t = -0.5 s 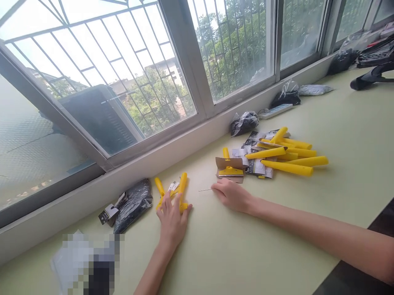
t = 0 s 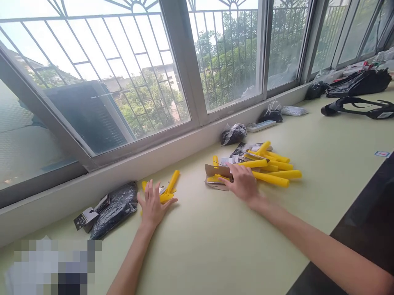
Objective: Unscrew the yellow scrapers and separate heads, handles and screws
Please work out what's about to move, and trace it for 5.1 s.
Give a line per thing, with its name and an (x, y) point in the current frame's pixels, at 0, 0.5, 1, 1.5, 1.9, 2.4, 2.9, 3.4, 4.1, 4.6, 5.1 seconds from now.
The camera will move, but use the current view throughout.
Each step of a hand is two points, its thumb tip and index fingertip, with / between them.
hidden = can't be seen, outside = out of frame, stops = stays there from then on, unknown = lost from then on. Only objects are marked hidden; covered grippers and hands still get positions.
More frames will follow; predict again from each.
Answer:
yellow scraper: (216, 170) (207, 188) (204, 200) (202, 205) (203, 205) (200, 216) (187, 226) (174, 200) (154, 206) (160, 202) (159, 202)
small screwdriver: (205, 192) (213, 187) (213, 186) (211, 195) (221, 175) (148, 159) (195, 201) (202, 208) (198, 211) stops
cardboard sleeve: (217, 175) (203, 187) (207, 193) (202, 198) (213, 174) (138, 171) (97, 213) stops
metal scraper blade: hidden hidden hidden hidden hidden hidden (182, 252) (181, 221) hidden hidden hidden
left hand: (173, 196)/(161, 182) (204, 202)/(203, 195) (211, 216)/(205, 201) (209, 221)/(202, 208) (206, 227)/(203, 213) (201, 223)/(200, 219) (192, 236)/(184, 226) (174, 206)/(176, 204) (176, 207)/(173, 205) (178, 209)/(177, 208) (177, 209)/(176, 208)
right hand: (221, 177)/(225, 168) (209, 188)/(219, 197) (214, 186)/(221, 193) (208, 193)/(214, 202) (222, 173)/(226, 181) (143, 165)/(150, 171) (196, 204)/(189, 201) (204, 210)/(200, 211) (201, 213)/(196, 215) stops

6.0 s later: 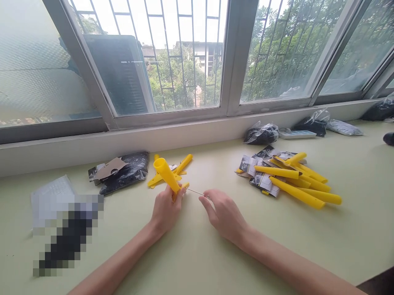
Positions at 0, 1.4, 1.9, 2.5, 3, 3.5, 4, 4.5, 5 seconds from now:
yellow scraper: (170, 177) (162, 174) (160, 174) (162, 175) (162, 174) (162, 174) (162, 174) (166, 190) (172, 209)
small screwdriver: (203, 195) (203, 186) (201, 185) (201, 188) (201, 188) (200, 188) (201, 187) (199, 189) (198, 191)
left hand: (185, 190)/(183, 188) (182, 183)/(179, 181) (180, 183)/(177, 180) (181, 184)/(178, 181) (182, 184)/(179, 180) (182, 184)/(179, 180) (182, 184)/(179, 180) (181, 188)/(180, 185) (184, 193)/(179, 191)
right hand: (204, 197)/(206, 205) (201, 181)/(200, 189) (201, 185)/(202, 192) (201, 185)/(201, 193) (202, 186)/(202, 196) (201, 189)/(205, 197) (199, 188)/(203, 196) (202, 186)/(205, 194) (197, 192)/(197, 200)

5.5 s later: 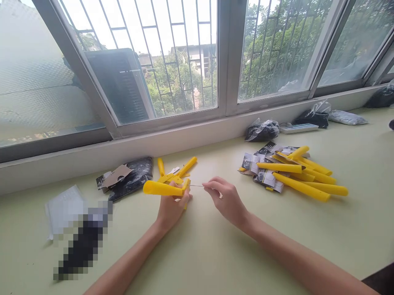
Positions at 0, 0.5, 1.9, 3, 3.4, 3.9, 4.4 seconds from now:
yellow scraper: (168, 189) (165, 185) (167, 188) (167, 187) (152, 183) (158, 181) (157, 187)
small screwdriver: (204, 186) (204, 185) (203, 187) (211, 178) (197, 195) stops
left hand: (190, 190)/(183, 191) (190, 188)/(184, 191) (191, 189)/(183, 190) (182, 187)/(179, 184) (172, 179)/(170, 177) (177, 181)/(178, 179) (181, 185)/(180, 181)
right hand: (207, 187)/(202, 191) (206, 186)/(203, 189) (204, 187)/(207, 193) (211, 179)/(211, 185) (199, 198)/(191, 199) (198, 199)/(193, 202) (200, 193)/(203, 207)

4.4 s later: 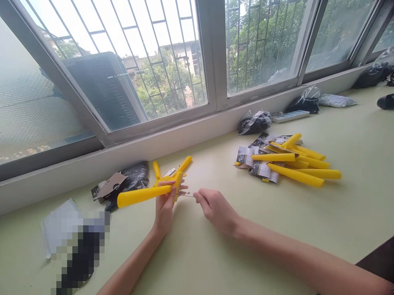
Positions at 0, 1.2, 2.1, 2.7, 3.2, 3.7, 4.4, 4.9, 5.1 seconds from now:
yellow scraper: (151, 193) (153, 193) (152, 187) (153, 186) stops
right hand: (196, 194)/(200, 207) (197, 198)/(197, 204) (196, 194)/(201, 205) (193, 197)/(195, 201) (191, 199)/(197, 203) (193, 197)/(202, 207) (195, 196)/(202, 208) (198, 195)/(195, 201) (195, 195)/(194, 199)

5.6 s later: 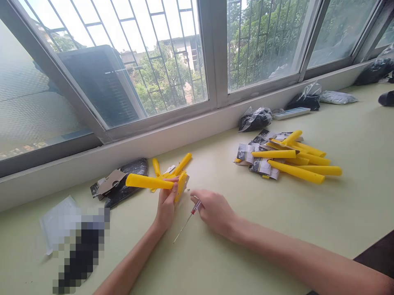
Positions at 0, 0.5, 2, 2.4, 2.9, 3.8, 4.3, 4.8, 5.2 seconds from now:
yellow scraper: (158, 183) (151, 183) (148, 184) (151, 184) (152, 184) (154, 185) (158, 188) stops
small screwdriver: (190, 216) (198, 194) (193, 193) (193, 188) (193, 190) stops
metal scraper blade: (185, 184) (184, 198) stops
left hand: (177, 182)/(178, 180) (174, 180)/(174, 179) (169, 178)/(170, 173) (171, 180)/(173, 178) (173, 180)/(175, 176) (177, 182)/(177, 179) (182, 185)/(182, 182) stops
right hand: (201, 202)/(195, 205) (214, 190)/(208, 193) (197, 192)/(195, 196) (198, 190)/(190, 192) (196, 189)/(194, 196) (195, 194)/(199, 200) (194, 193)/(200, 202) (196, 192)/(196, 197) (197, 192)/(199, 200)

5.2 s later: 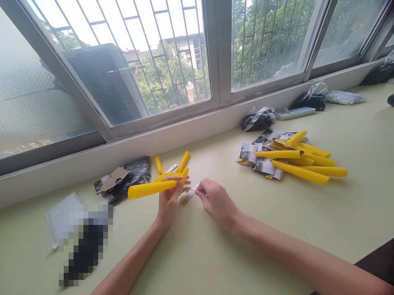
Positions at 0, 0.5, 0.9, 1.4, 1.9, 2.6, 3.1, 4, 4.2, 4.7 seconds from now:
yellow scraper: (159, 187) (159, 182) (160, 179) (171, 171) (173, 171) (195, 183) (157, 167) (183, 180) (184, 183) (183, 188)
small screwdriver: (196, 190) (196, 188) (198, 186) (200, 188) (200, 187) (198, 189) (197, 191) hidden hidden (230, 151)
left hand: (183, 182)/(182, 179) (180, 181)/(182, 175) (181, 183)/(180, 173) (187, 184)/(183, 181) (188, 184)/(185, 181) (187, 185)/(184, 175) (174, 175)/(173, 169) (180, 181)/(175, 170) (177, 182)/(175, 171) (176, 182)/(176, 172)
right hand: (200, 191)/(201, 199) (199, 188)/(197, 195) (201, 183)/(201, 194) (201, 182)/(205, 191) (200, 184)/(203, 191) (213, 183)/(211, 184) (200, 190)/(199, 194) (205, 184)/(205, 188) (205, 183)/(207, 189) (232, 154)/(231, 155)

